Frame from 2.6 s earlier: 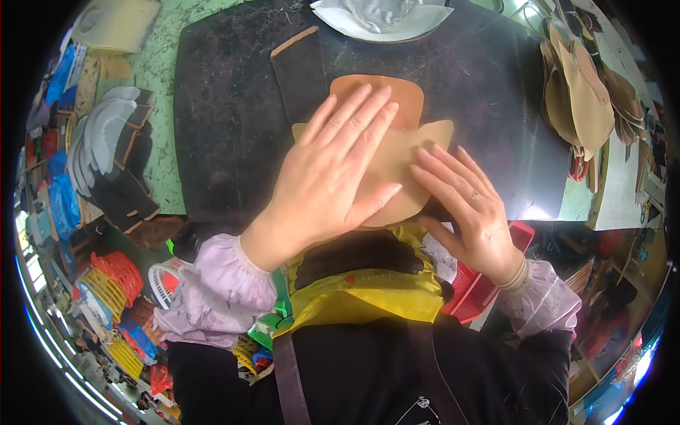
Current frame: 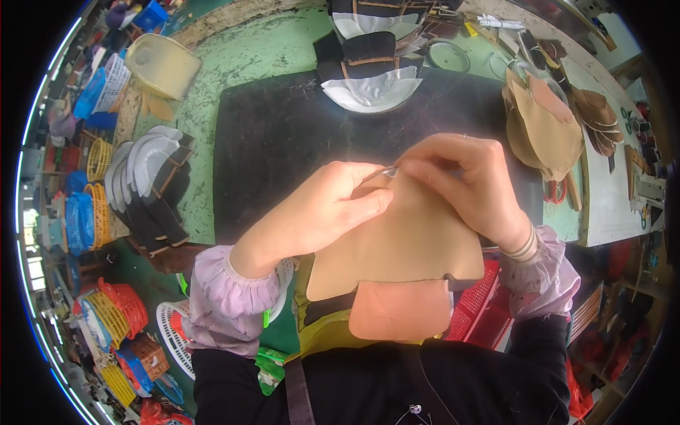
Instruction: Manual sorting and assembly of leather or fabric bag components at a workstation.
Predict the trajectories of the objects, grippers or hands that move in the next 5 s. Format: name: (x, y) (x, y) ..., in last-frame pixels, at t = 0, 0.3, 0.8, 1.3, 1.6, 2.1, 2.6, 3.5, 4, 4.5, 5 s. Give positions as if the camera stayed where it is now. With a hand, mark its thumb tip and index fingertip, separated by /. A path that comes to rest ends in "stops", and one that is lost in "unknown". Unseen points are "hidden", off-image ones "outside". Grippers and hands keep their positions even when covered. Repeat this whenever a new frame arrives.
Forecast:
brown shoe upper with black backing and white toe piece: hidden hidden hidden (609, 67) (594, 110) stops
tan lining with orange tongue: (549, 125) (549, 125) (549, 125) (549, 125) (549, 125) (541, 125) (553, 103) (412, 154) (383, 206) (387, 182) (388, 184)
brown shoe upper with black backing and white toe piece: (370, 72) (370, 72) (370, 72) (370, 72) (363, 72) (377, 166) (358, 152) stops
left hand: (390, 199)/(398, 192) (387, 199)/(403, 182) (389, 200)/(396, 198) (378, 130)/(399, 92) (357, 117)/(377, 103) (367, 247)/(386, 218) (432, 232)/(448, 170) (434, 166)/(445, 148) (330, 183)/(346, 184) (342, 167)/(334, 177) (342, 174)/(326, 182)
right hand: (411, 179)/(411, 157) (407, 184)/(413, 162) (412, 162)/(410, 139) (626, 93)/(630, 79) (595, 124)/(595, 105) (543, 166)/(547, 147) (580, 113)/(579, 106) (499, 196)/(492, 157) (444, 206)/(445, 204) (435, 173)/(441, 176) (436, 179)/(447, 178)

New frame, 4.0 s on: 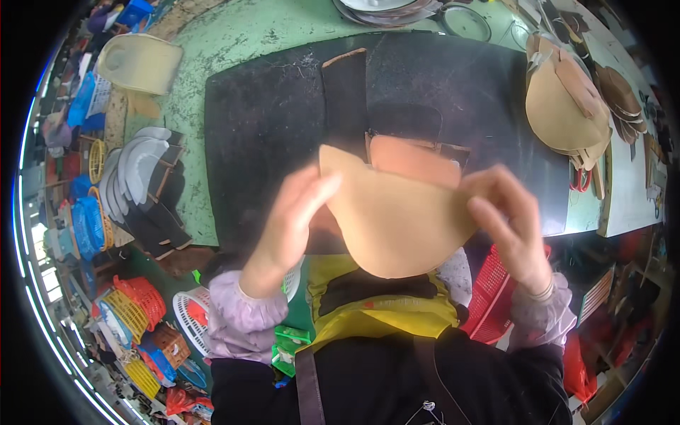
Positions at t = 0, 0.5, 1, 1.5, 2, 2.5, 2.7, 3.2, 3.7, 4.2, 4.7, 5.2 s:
tan lining with orange tongue: (402, 207) (404, 171) (405, 173) (402, 170) (407, 193) (424, 239) (413, 245) (414, 249) hidden hidden hidden (384, 146)
brown shoe upper with black backing and white toe piece: (367, 117) (367, 117) (367, 117) (367, 117) (389, 129) (412, 142) (412, 153) (412, 181) (411, 207) (421, 192) (400, 202) (472, 78)
left hand: (337, 178)/(356, 175) (350, 153)/(342, 164) (351, 160)/(332, 169) (347, 239)/(334, 172) (361, 191)/(363, 153) (413, 176)/(403, 163) (413, 174)/(406, 156) (414, 149)/(393, 165) (362, 233)/(409, 203) (382, 210)/(407, 150) (378, 211)/(349, 140) (373, 205)/(386, 189)
right hand: (469, 200)/(470, 196) (458, 156)/(463, 159) (458, 163)/(470, 161) (451, 212)/(438, 177) (431, 170)/(434, 104) (438, 172)/(457, 172) (435, 179)/(447, 165) (432, 180)/(452, 159) (445, 202)/(441, 185) (438, 244)/(426, 224) (442, 208)/(431, 176) (455, 214)/(461, 200)

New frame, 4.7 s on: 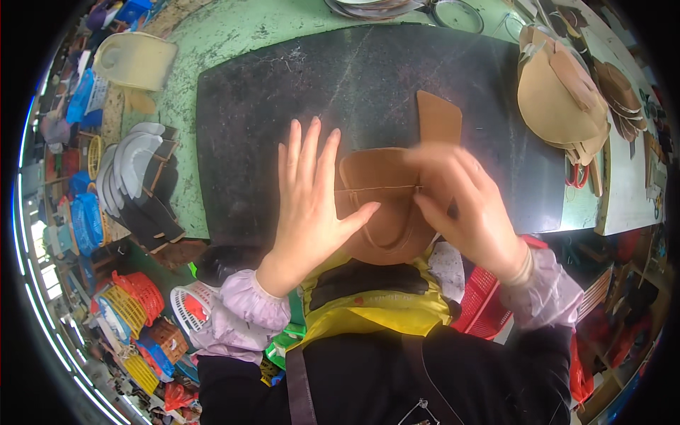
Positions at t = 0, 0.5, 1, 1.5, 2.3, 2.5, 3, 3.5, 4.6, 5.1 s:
tan lining with orange tongue: hidden (360, 131) (371, 138) (363, 137) (367, 156) (366, 159) (370, 164) hidden hidden hidden
brown shoe upper with black backing and white toe piece: (391, 197) (462, 67) (453, 128) (441, 130) (451, 138) (452, 143) (453, 138) (346, 143) (619, 90) (619, 90)
brown shoe upper with black backing and white toe piece: outside outside outside outside outside outside outside outside outside (334, 82)
left hand: (368, 205)/(337, 133) (356, 197)/(366, 181) (374, 216)/(380, 204) (380, 207)/(384, 170) (368, 250)/(407, 214) (356, 251)/(397, 231) (321, 222)/(351, 209) (286, 151)/(279, 134) outside (496, 193)/(517, 176)
right hand: (431, 203)/(418, 170) (437, 207)/(441, 192) (429, 220)/(411, 196) (407, 187)/(409, 174) (450, 215)/(431, 205) (427, 232)/(407, 199) (435, 224)/(421, 177) (444, 239)/(463, 201) (543, 138)/(550, 101) (571, 113)/(563, 104)

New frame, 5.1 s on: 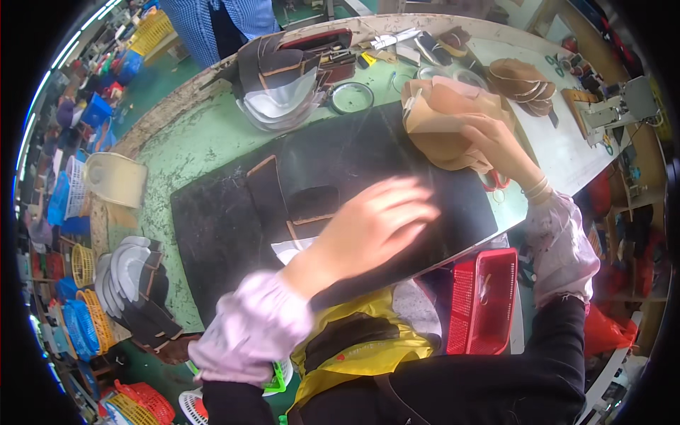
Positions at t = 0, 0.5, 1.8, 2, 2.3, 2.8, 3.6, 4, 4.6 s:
tan lining with orange tongue: (446, 117) (397, 124) (321, 241) (322, 241) (325, 245) (277, 251) (325, 285) (338, 292) (345, 301)
brown shoe upper with black backing and white toe piece: (303, 218) (303, 218) (303, 218) (303, 218) (303, 218) (265, 197) (298, 229) (297, 237) hidden
left hand: (412, 231)/(423, 210) (386, 133)/(404, 121) (277, 232)/(272, 240) (276, 239)/(266, 245) (335, 269)/(321, 215) (297, 305)/(259, 257) (311, 242)/(307, 234) (319, 251)/(318, 241) (317, 245)/(313, 276)
right hand: (462, 129)/(456, 125) (464, 154)/(455, 111) (358, 219)/(371, 220) (368, 221)/(383, 215) (361, 283)/(341, 233) (324, 287)/(318, 277) (328, 239)/(348, 231) (334, 234)/(339, 223) (330, 223)/(341, 208)

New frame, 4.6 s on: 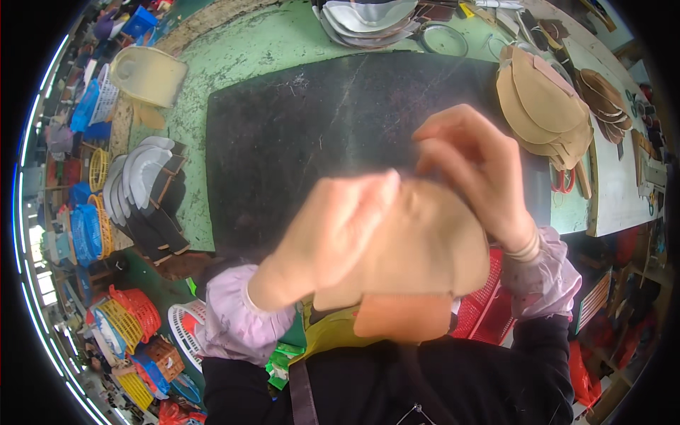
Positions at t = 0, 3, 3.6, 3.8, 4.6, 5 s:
tan lining with orange tongue: (546, 93) (411, 225) (393, 169) (391, 168) (390, 171) (375, 157)
brown shoe upper with black backing and white toe piece: (369, 10) (369, 10) (369, 10) (369, 10) (369, 10) (372, 87)
left hand: (395, 180)/(372, 215) (372, 203)/(387, 195) (339, 148)/(329, 159) (337, 152)/(327, 161) (363, 231)/(349, 160) (370, 230)/(342, 167)
right hand: (412, 160)/(426, 147) (461, 235)/(445, 219) (436, 161)/(450, 179) (433, 160)/(449, 180) (442, 214)/(433, 167) (383, 224)/(375, 212)

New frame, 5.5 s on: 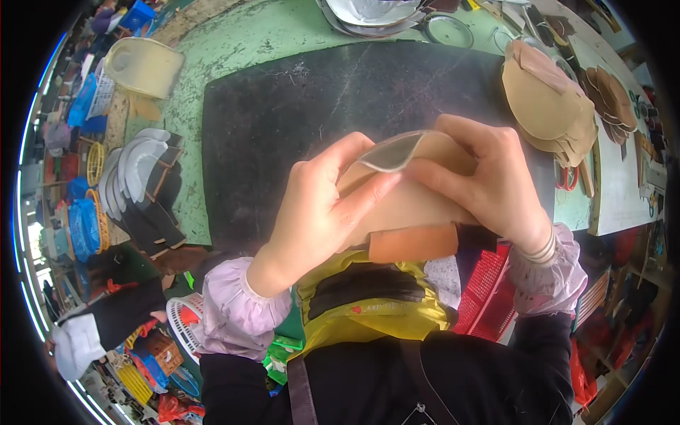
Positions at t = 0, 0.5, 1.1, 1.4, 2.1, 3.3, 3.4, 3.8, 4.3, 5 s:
tan lining with orange tongue: (409, 207) (398, 234) (396, 240) (402, 232) hidden hidden hidden hidden hidden hidden
brown shoe upper with black backing and white toe piece: (395, 147) (386, 162) hidden hidden (392, 185) (405, 218) (409, 197) (611, 62) (610, 89) (610, 89)
tan lining with orange tongue: (544, 93) (544, 93) (544, 93) (544, 93) (544, 93) (544, 93) (544, 93) (544, 93) (544, 93) (447, 109)
brown shoe upper with black backing and white toe piece: (372, 8) (372, 8) (372, 8) (372, 8) (372, 8) (372, 8) (372, 8) (372, 8) outside (363, 141)
left hand: (393, 177)/(382, 158) (389, 180)/(388, 171) (378, 164)/(366, 185) (387, 172)/(381, 163) (373, 216)/(386, 165) (381, 205)/(392, 181) (381, 189)/(392, 163) (363, 27)/outside (333, 5)/outside (427, 153)/(434, 122)
right hand: (414, 168)/(434, 151) (415, 166)/(415, 148) (414, 175)/(410, 156) (412, 167)/(413, 152) (431, 219)/(423, 210) (450, 179)/(441, 138) (458, 184)/(453, 135) (620, 93)/(613, 89) (540, 132)/(550, 101) (489, 175)/(490, 157)

